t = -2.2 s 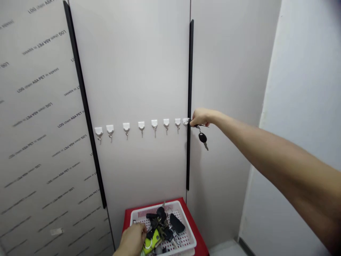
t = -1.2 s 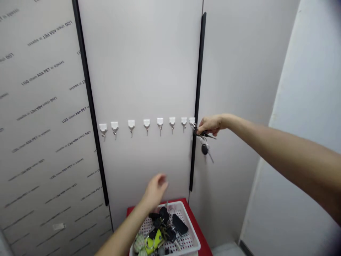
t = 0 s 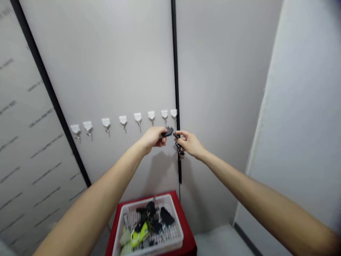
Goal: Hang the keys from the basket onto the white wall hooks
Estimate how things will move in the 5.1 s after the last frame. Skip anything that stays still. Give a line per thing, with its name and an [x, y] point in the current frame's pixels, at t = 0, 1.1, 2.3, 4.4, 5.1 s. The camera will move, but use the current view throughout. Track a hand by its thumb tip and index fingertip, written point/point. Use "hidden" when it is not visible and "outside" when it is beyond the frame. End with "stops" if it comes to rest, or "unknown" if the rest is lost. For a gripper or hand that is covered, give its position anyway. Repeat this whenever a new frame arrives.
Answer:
neon green fob keychain with charm and lanyard: [135, 236] [135, 236] [130, 210] [95, 176] [88, 175]
black car fob with leather strap: [167, 217] hidden hidden hidden [142, 213]
left hand: [167, 130]/[167, 134] [104, 153]/[111, 175] [122, 194]/[121, 199] [70, 147]/[75, 148] [112, 211]/[113, 205]
right hand: [174, 140]/[173, 134] [135, 147]/[132, 168] [131, 220]/[125, 208] [68, 141]/[74, 144] [142, 212]/[137, 211]

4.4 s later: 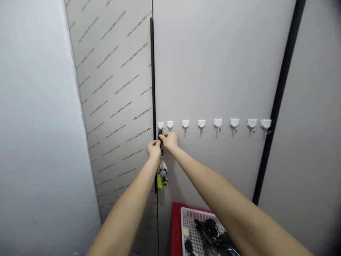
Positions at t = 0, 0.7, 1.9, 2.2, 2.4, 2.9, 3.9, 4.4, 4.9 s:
black car fob with leather strap: hidden [212, 230] [194, 190] [178, 168] [175, 163] [170, 154] [171, 161] stops
small bunch of black-headed keys: hidden hidden hidden hidden hidden hidden [204, 231] [202, 203] [186, 149]
left hand: [160, 141]/[161, 142] [187, 211]/[187, 205] [196, 184]/[197, 184] [176, 161]/[179, 161] [174, 156]/[177, 156] [171, 167]/[171, 160] [203, 224]/[203, 229] [204, 192]/[203, 193] [187, 149]/[183, 146]
right hand: [160, 136]/[160, 139] [218, 229]/[209, 225] [188, 163]/[186, 166] [171, 142]/[171, 146] [170, 137]/[170, 142] [180, 157]/[179, 156] [225, 237]/[221, 238] [206, 194]/[205, 198] [190, 140]/[190, 143]

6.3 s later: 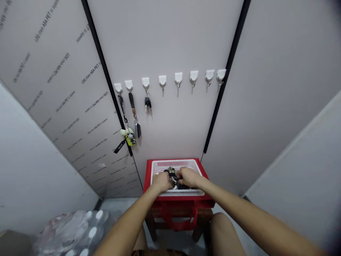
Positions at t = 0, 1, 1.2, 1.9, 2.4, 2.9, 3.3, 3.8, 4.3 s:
key bunch with round brass ornament: [173, 178] [166, 152] [166, 146] [163, 106] stops
thick bunch of black-headed keys: hidden [166, 174] [166, 174] [166, 174] [166, 174] [171, 175] [173, 163] [177, 95] [179, 95]
left hand: [171, 187]/[169, 181] [158, 142]/[159, 141] [155, 141]/[157, 141] [162, 115]/[161, 105] [162, 155]/[164, 151] [167, 173]/[169, 175] [173, 160]/[173, 160] [175, 107]/[177, 100] [176, 106]/[177, 97]
right hand: [181, 182]/[178, 180] [172, 148]/[173, 154] [172, 139]/[174, 142] [164, 89]/[163, 91] [179, 154]/[175, 155] [181, 177]/[178, 177] [174, 160]/[174, 162] [181, 89]/[180, 93] [184, 87]/[181, 89]

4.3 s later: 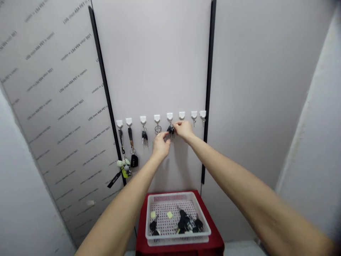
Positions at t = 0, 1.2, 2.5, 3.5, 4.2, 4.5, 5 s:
black keys with metal clip: [184, 219] [180, 195] [182, 139] stops
black round-headed keys on ring: hidden [180, 227] [180, 227] [183, 198] [195, 128] [193, 129] [193, 130]
left hand: [168, 140]/[169, 132] [183, 200]/[184, 191] [185, 144]/[182, 139] [184, 203]/[185, 198] [196, 139]/[192, 130] [194, 141]/[189, 133] [182, 207]/[183, 202]
right hand: [174, 123]/[172, 125] [181, 188]/[183, 190] [187, 122]/[183, 122] [184, 193]/[184, 197] [199, 121]/[198, 123] [198, 121]/[196, 123] [198, 217]/[192, 215]

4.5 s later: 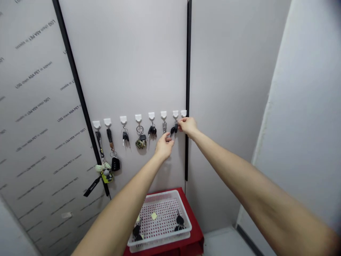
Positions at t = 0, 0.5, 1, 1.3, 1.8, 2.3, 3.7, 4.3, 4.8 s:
neon green fob keychain with charm and lanyard: [104, 171] [104, 171] [104, 171] [104, 171] [104, 171] [104, 171] [98, 169] [141, 205] [147, 208]
black car fob with leather strap: [115, 160] [115, 160] [115, 160] [115, 160] [115, 160] [115, 160] [103, 154] [146, 193] [154, 223]
small bunch of black-headed keys: [125, 137] [125, 137] [125, 137] [125, 137] [125, 137] [125, 137] [119, 129] [149, 186] [166, 211]
black keys on ring: [180, 223] [180, 223] [170, 206] [176, 173] [186, 126] [185, 129] stops
left hand: [174, 141]/[170, 133] [164, 207]/[166, 202] [170, 215]/[171, 204] [176, 176]/[175, 169] [186, 140]/[183, 130] [165, 164]/[163, 156] [97, 140]/[96, 141] [142, 181]/[144, 180] [142, 144]/[134, 139]
right hand: [178, 121]/[177, 123] [179, 216]/[174, 214] [172, 202]/[172, 206] [176, 164]/[177, 167] [189, 119]/[189, 120] unknown

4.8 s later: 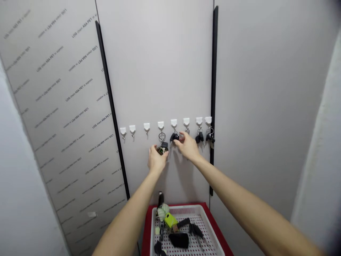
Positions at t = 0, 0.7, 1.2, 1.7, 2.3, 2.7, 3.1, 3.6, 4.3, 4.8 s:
neon green fob keychain with charm and lanyard: [167, 218] [167, 218] [167, 218] [167, 218] [167, 218] [167, 218] [175, 228] [171, 224] [165, 229] [167, 223]
key bunch with round brass ornament: [162, 148] [161, 133] [182, 195] [199, 221] [199, 221] [199, 221] hidden hidden hidden hidden
thick bunch of black-headed keys: [174, 138] [170, 141] [197, 233] hidden hidden hidden hidden hidden hidden hidden
black keys with metal clip: [187, 132] [187, 132] [187, 132] [193, 144] [196, 135] [189, 240] hidden hidden hidden hidden
black round-headed keys on ring: [199, 138] [199, 138] [199, 138] [202, 137] [194, 145] [194, 183] [194, 227] [194, 227] hidden hidden
black keys on ring: [210, 137] [210, 137] [210, 137] [210, 137] [210, 137] [210, 137] [215, 131] [194, 185] hidden hidden
left hand: [166, 152]/[157, 146] [160, 122]/[160, 124] [178, 182]/[179, 185] [196, 149]/[189, 146] [192, 132]/[192, 135] [183, 210]/[183, 207] [173, 222]/[174, 218] [169, 221]/[169, 218] [162, 164]/[169, 186] [160, 218]/[162, 207]
right hand: [177, 140]/[179, 133] [173, 140]/[169, 140] [196, 170]/[192, 168] [207, 135]/[206, 136] [197, 134]/[194, 137] [208, 155]/[207, 150] [220, 127]/[219, 131] [195, 179]/[197, 182] [185, 161]/[184, 181] [169, 222]/[172, 225]

